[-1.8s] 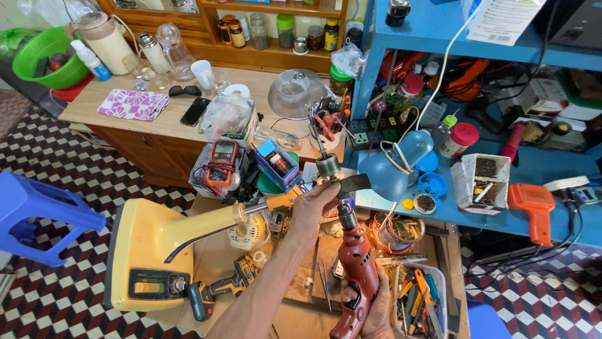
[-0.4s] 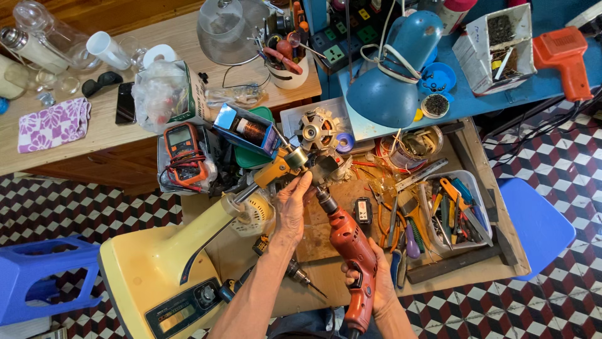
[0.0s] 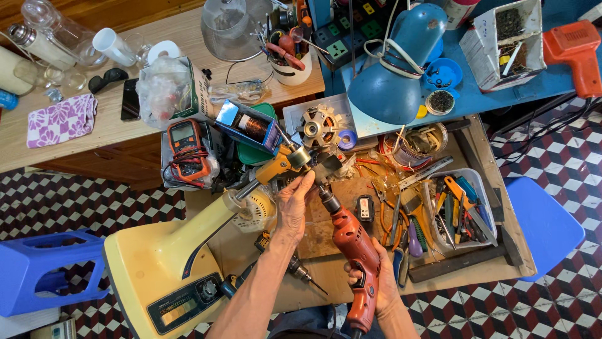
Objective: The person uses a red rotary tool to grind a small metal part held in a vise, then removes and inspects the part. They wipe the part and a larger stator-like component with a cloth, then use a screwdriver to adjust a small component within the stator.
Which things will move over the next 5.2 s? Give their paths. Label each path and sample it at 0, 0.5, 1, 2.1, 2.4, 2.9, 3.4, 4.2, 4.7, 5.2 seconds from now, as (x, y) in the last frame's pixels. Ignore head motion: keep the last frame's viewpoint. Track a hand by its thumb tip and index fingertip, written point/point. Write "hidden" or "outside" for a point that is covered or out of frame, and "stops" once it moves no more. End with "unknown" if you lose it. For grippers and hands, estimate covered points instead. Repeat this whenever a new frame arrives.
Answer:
red electric drill: (357, 247) (352, 245) (346, 242) (347, 242) (346, 242) (345, 253) (346, 255) (342, 250) stops
motor rotor with steel shaft: (299, 157) (289, 158) (287, 155) (287, 156) (288, 155) (273, 164) (283, 162) (279, 160) (277, 158) (284, 156)
dark sandpaper strip: (327, 167) (317, 167) (314, 168) (308, 171) (305, 174) (296, 185) (301, 185) (300, 178) (302, 178) (308, 174)
left hand: (311, 177)/(316, 177) (300, 178)/(304, 174) (299, 179)/(303, 177) (295, 178)/(299, 173) (293, 176)/(303, 172) (283, 183)/(291, 179) (291, 183)/(299, 177) (286, 177)/(290, 176) (287, 183)/(292, 179) (291, 180)/(297, 175)
right hand: (376, 240)/(353, 244) (371, 237)/(348, 241) (366, 236)/(343, 241) (367, 238)/(344, 243) (365, 238)/(342, 244) (365, 243)/(342, 248) (365, 246)/(341, 251) (361, 241)/(337, 246) stops

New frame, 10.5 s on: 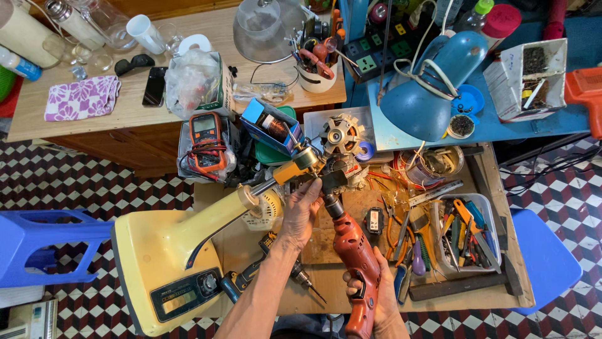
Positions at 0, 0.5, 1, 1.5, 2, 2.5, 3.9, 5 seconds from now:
red electric drill: (357, 254) (363, 256) (366, 259) (366, 261) (366, 263) (365, 263) (370, 266) (430, 310)
motor rotor with steel shaft: (307, 158) (316, 157) (323, 157) (323, 158) (322, 160) (322, 160) (330, 162) (392, 187)
dark sandpaper strip: (333, 181) (341, 174) (350, 175) (350, 176) (352, 183) (350, 178) (353, 184) (344, 235)
left hand: (317, 184)/(320, 181) (325, 180)/(329, 177) (332, 181)/(338, 179) (333, 182)/(339, 180) (333, 187)/(338, 186) (332, 186)/(336, 185) (337, 186)/(348, 182) (341, 223)/(337, 219)
right hand: (378, 250)/(353, 254) (385, 254)/(360, 254) (388, 258)/(363, 255) (389, 260)/(364, 259) (390, 262)/(363, 260) (390, 262)/(363, 260) (394, 267)/(367, 265) (461, 314)/(425, 299)

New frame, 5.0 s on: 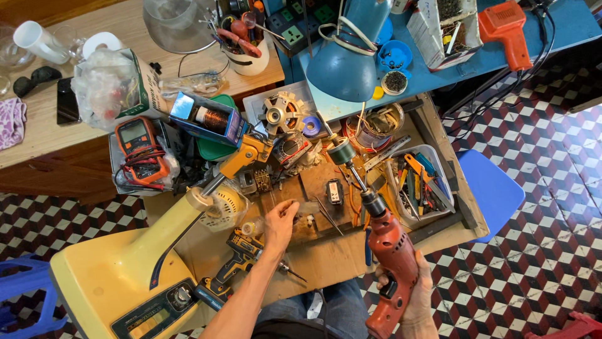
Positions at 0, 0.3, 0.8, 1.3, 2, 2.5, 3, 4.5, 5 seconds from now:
red electric drill: (395, 256) (422, 270) (432, 251) (428, 192) (381, 167) (341, 198) (349, 204) (418, 180) (430, 182)
motor rotor with steel shaft: (341, 152) (350, 174) (317, 178) (301, 165) (226, 131) (152, 161) (240, 135) (309, 211) (324, 204)
dark sandpaper strip: (306, 208) (308, 175) stops
left hand: (299, 197)/(296, 195) (297, 191)/(289, 185) (301, 169)/(317, 165) (312, 151)/(318, 155) (311, 89)/(325, 105) (222, 133)/(252, 144) (315, 130)/(323, 133) (315, 229)/(319, 234) (321, 229)/(318, 235)
right hand: (421, 252)/(389, 248) (452, 266)/(420, 255) (463, 241)/(429, 233) (450, 175)/(423, 182) (399, 139)/(360, 151) (381, 172)/(333, 176) (363, 174)/(330, 192) (433, 169)/(420, 171) (377, 196)/(361, 202)

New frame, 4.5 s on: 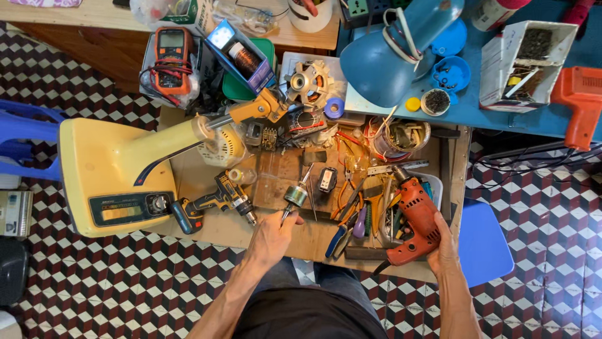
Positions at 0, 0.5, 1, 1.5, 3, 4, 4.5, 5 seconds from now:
motor rotor with steel shaft: (296, 195) (298, 195) (313, 192) (352, 192) hidden hidden (321, 157) (321, 157)
crumpled white cloth: (325, 137) (325, 137) (325, 137) (325, 137) hidden (324, 170) (313, 175) (306, 152)
round metal motor end cover: hidden hidden hidden hidden hidden hidden (260, 151) (283, 158)
left hand: (293, 214)/(296, 220) (299, 217)/(294, 220) (302, 235)/(302, 205) (289, 176)/(292, 176) (246, 190)/(250, 185) (254, 123)/(246, 140) (274, 154)/(240, 151) (291, 176)/(260, 151)
right hand: (437, 212)/(425, 207) (363, 213)/(348, 211) (330, 200)/(334, 196) (348, 199)/(366, 205) (322, 136)/(330, 138) (330, 189)/(334, 177) (324, 190)/(322, 184) (311, 166)/(304, 167)

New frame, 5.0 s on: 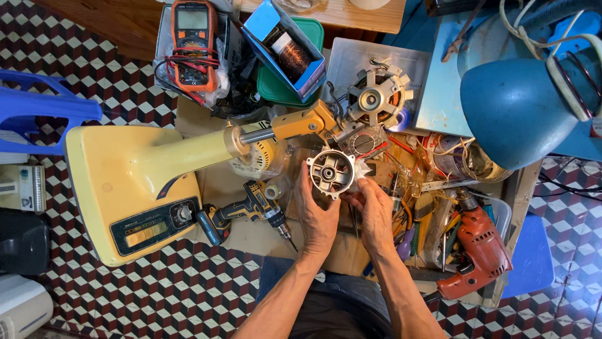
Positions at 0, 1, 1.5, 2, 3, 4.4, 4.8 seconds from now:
crumpled white cloth: (360, 169) (367, 175) (372, 172) (343, 175) hidden (367, 203) (378, 210)
round metal motor end cover: (330, 172) (334, 183) (332, 183) (336, 186) (334, 182) (320, 184) (322, 185)
left hand: (338, 193)/(303, 164) (312, 170)/(332, 174) (311, 171)/(326, 174) (321, 167)/(331, 172) (323, 168)/(322, 167) (299, 176)/(317, 177) (301, 174)/(316, 177)
right hand: (362, 180)/(351, 180) (353, 188)/(350, 180) (375, 182)/(373, 178) (339, 185)/(340, 179) (338, 183)/(340, 180) (387, 208)/(388, 210) (390, 211)/(391, 211)

